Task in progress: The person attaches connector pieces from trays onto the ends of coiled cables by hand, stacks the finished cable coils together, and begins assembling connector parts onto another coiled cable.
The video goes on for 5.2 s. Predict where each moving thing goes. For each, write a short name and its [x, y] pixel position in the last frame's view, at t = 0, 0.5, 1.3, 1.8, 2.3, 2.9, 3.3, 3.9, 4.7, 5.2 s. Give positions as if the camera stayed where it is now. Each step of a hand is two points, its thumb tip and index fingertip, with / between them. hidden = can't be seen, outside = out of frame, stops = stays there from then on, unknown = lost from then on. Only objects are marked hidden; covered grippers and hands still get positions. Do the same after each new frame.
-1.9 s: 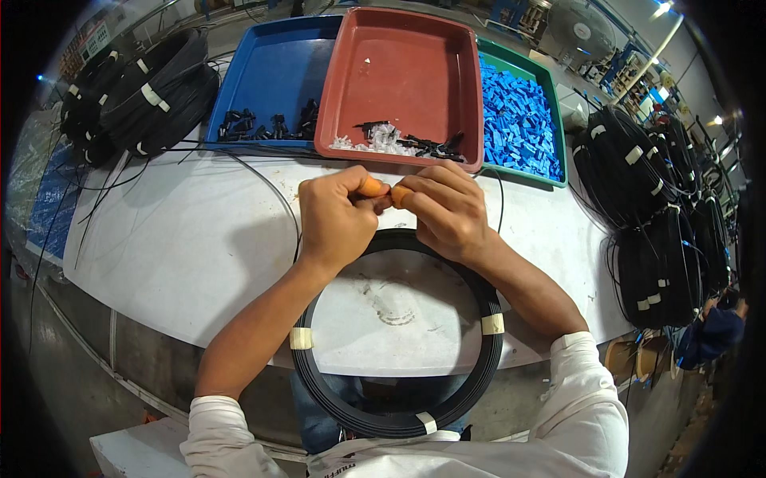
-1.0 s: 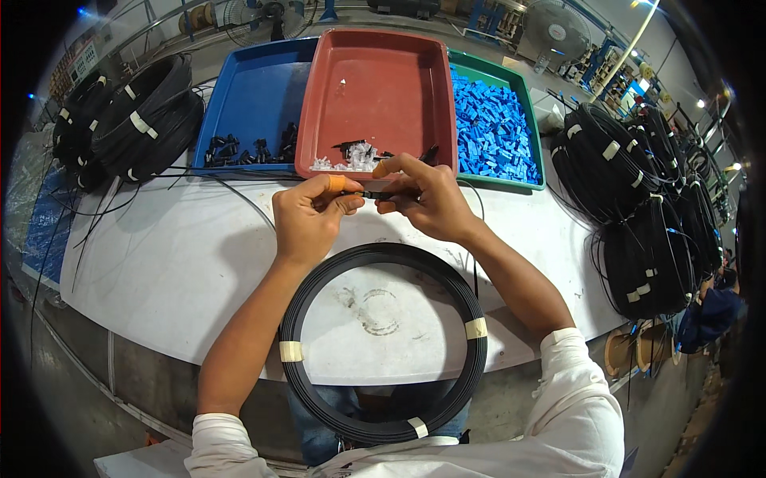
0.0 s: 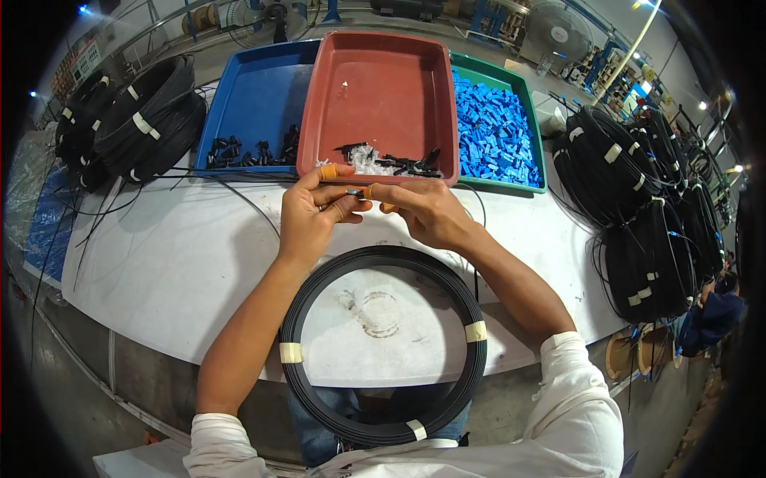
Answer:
small white connector cap: hidden hidden hidden hidden [342, 150] [358, 186] [370, 193] [368, 193] [362, 198] [373, 179]
left hand: [357, 198]/[353, 172] [317, 196]/[321, 160] [358, 168]/[360, 160] [344, 160]/[359, 149] [342, 150]/[340, 128] [349, 183]/[336, 150] [363, 197]/[349, 163] [362, 198]/[351, 177] [358, 203]/[348, 172] [373, 211]/[347, 150]
right hand: [397, 206]/[366, 191] [391, 219]/[374, 203] [378, 238]/[371, 223] [376, 236]/[369, 219] [393, 213]/[382, 196] [429, 213]/[389, 185] [414, 215]/[394, 194] [427, 217]/[404, 193] [407, 215]/[405, 203] [410, 200]/[416, 189]

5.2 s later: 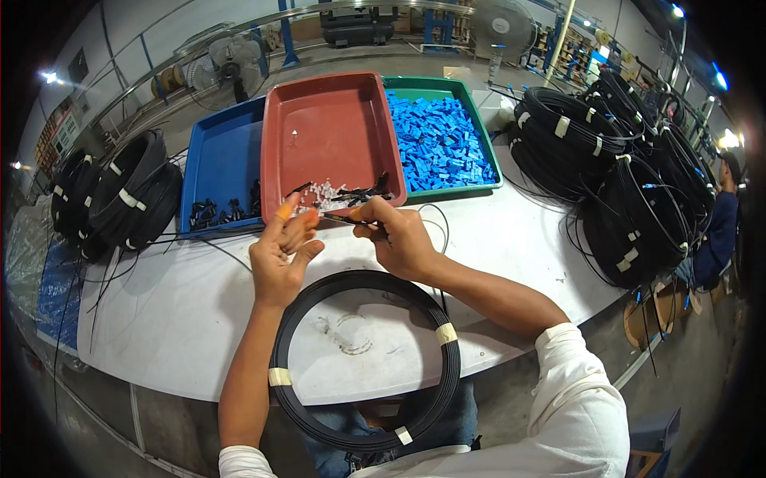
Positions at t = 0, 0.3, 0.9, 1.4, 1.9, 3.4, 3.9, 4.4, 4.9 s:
small white connector cap: [323, 215] [319, 222] [308, 280] [311, 279] hidden [302, 234] [306, 242] [313, 245] [313, 227]
left hand: [325, 243]/[296, 195] [328, 253]/[298, 199] [304, 215]/[299, 208] [423, 163]/[437, 159] [428, 156]/[447, 151] [284, 240]/[287, 230] [288, 246]/[290, 236] [290, 250]/[292, 240] [276, 234]/[275, 224]
right hand: [361, 226]/[362, 215] [365, 233]/[358, 223] [348, 275]/[339, 264] [345, 278]/[337, 263] [347, 273]/[340, 258] [349, 236]/[323, 226] [352, 248]/[318, 237] [359, 254]/[322, 244] [356, 226]/[346, 215]

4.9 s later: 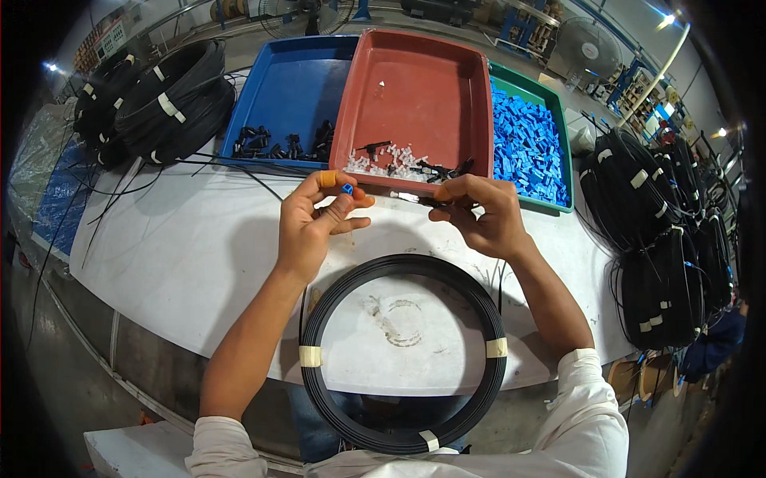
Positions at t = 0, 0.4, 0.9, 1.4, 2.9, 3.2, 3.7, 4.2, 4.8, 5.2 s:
small white connector cap: [394, 195] [393, 193] [391, 202] [384, 214] hidden hidden hidden hidden hidden hidden
blue connector housing: [347, 189] [372, 212] [370, 210] [354, 210] [385, 222] [385, 222] [386, 233] [389, 253] hidden hidden
left hand: [352, 191]/[349, 179] [374, 221]/[367, 204] [373, 217]/[374, 197] [363, 210]/[345, 199] [388, 230]/[371, 189] [390, 235]/[368, 190] [386, 240]/[370, 196] [394, 259]/[388, 237] [380, 233]/[382, 227] [356, 229]/[370, 231]
right hand: [441, 209]/[438, 195] [444, 198]/[439, 187] [434, 205]/[434, 195] [428, 215]/[430, 204] [423, 216]/[424, 208] [420, 219]/[422, 207] [431, 224]/[428, 221] [438, 241]/[428, 243] [413, 245]/[413, 237] [407, 247]/[405, 239]

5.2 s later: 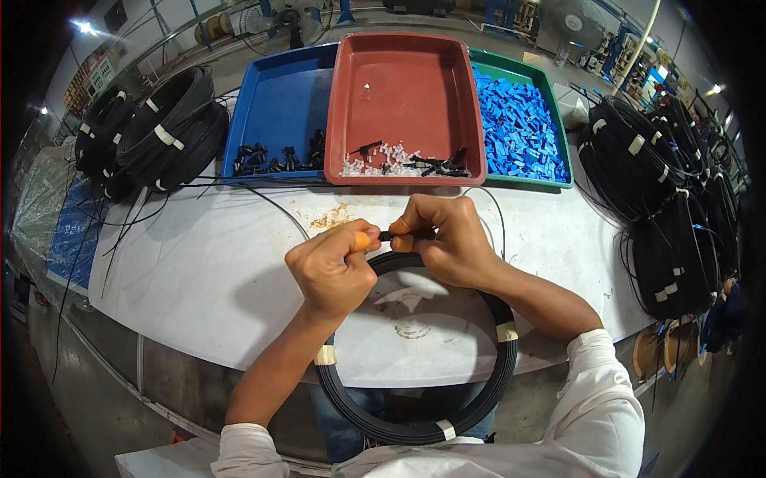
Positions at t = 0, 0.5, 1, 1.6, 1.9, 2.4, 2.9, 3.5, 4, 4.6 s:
black cable coil with connector ends: [415, 348] [413, 348] [412, 349] [414, 348] [411, 348] [413, 349] [413, 348] [415, 345] [423, 408] [467, 426]
left hand: [354, 231]/[367, 232] [361, 238]/[368, 239] [365, 226]/[367, 227] [358, 229]/[364, 234] [370, 225]/[372, 225] [356, 237]/[364, 235] [351, 226]/[367, 222] [314, 234]/[310, 225] [261, 374]/[263, 364] [369, 450]/[350, 405]
right hand: [405, 243]/[402, 235] [411, 242]/[404, 239] [393, 229]/[394, 217] [396, 231]/[399, 224] [393, 232]/[393, 225] [410, 239]/[403, 232] [395, 227]/[397, 217] [388, 447]/[359, 383] [410, 459]/[374, 433] [550, 456]/[567, 407]

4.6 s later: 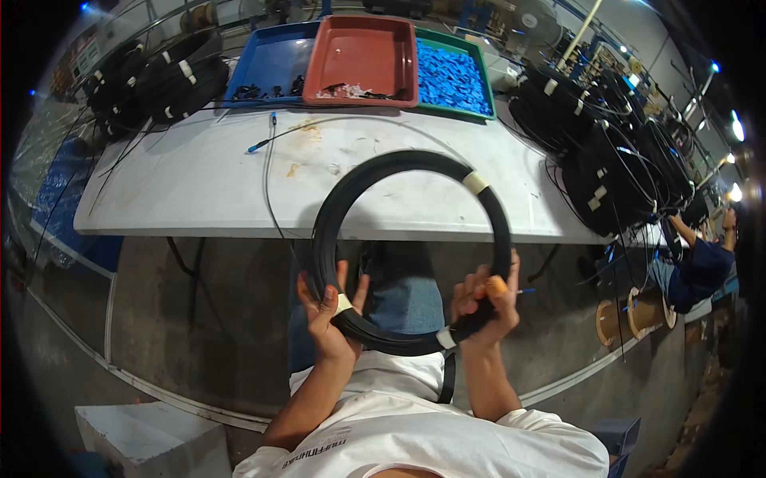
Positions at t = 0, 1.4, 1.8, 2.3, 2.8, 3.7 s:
black cable coil with connector ends: [410, 252] [476, 132] [638, 115] [615, 182] [614, 184] [625, 178]
blue connector housing: [253, 149] hidden [643, 29] [622, 71] [597, 111] hidden
left hand: [322, 293]/[309, 259] [377, 120]/[384, 71] [604, 73]/[615, 67] [599, 141]/[614, 144] [599, 145]/[616, 147] [608, 143]/[606, 130]
right hand: [499, 282]/[504, 244] [532, 171]/[541, 127] [666, 171]/[678, 158] [640, 222]/[650, 216] [644, 224]/[653, 218] [653, 209]/[666, 223]

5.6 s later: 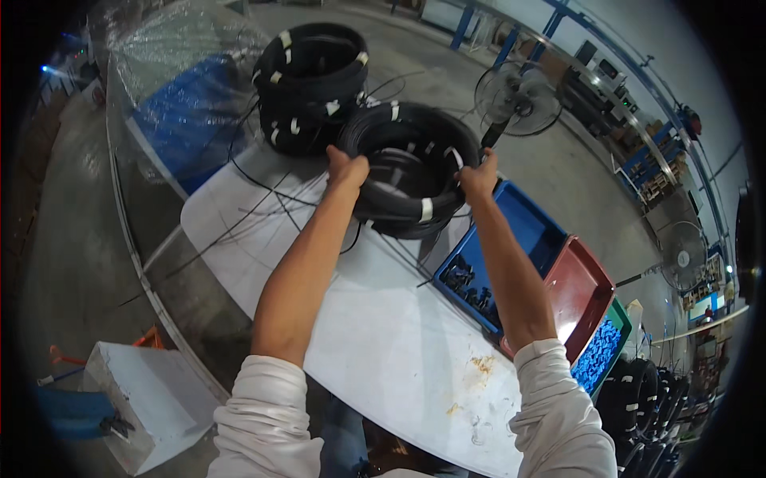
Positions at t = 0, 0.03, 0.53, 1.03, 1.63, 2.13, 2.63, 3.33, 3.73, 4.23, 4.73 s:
black taped cable coil: [409, 161] [414, 160] [458, 200] [442, 415] [445, 422] [449, 424] [448, 427] [451, 425] [457, 426] stops
left hand: [360, 171]/[326, 147] [363, 170]/[329, 145] [370, 221]/[343, 160] [368, 431]/[344, 390] [394, 429]/[388, 402] [408, 428]/[404, 396] [428, 399]/[437, 352] [453, 385]/[474, 358] [449, 337]/[452, 331] [454, 249]/[458, 245] [450, 259]/[452, 250]
right hand: [461, 172]/[486, 150] [466, 171]/[490, 149] [514, 219]/[559, 182] [475, 438]/[508, 420] [556, 448]/[571, 450] [608, 403]/[606, 397] [644, 362]/[650, 353] [521, 356]/[520, 350] [489, 354]/[486, 344] [490, 359]/[490, 353] [489, 360]/[489, 353]

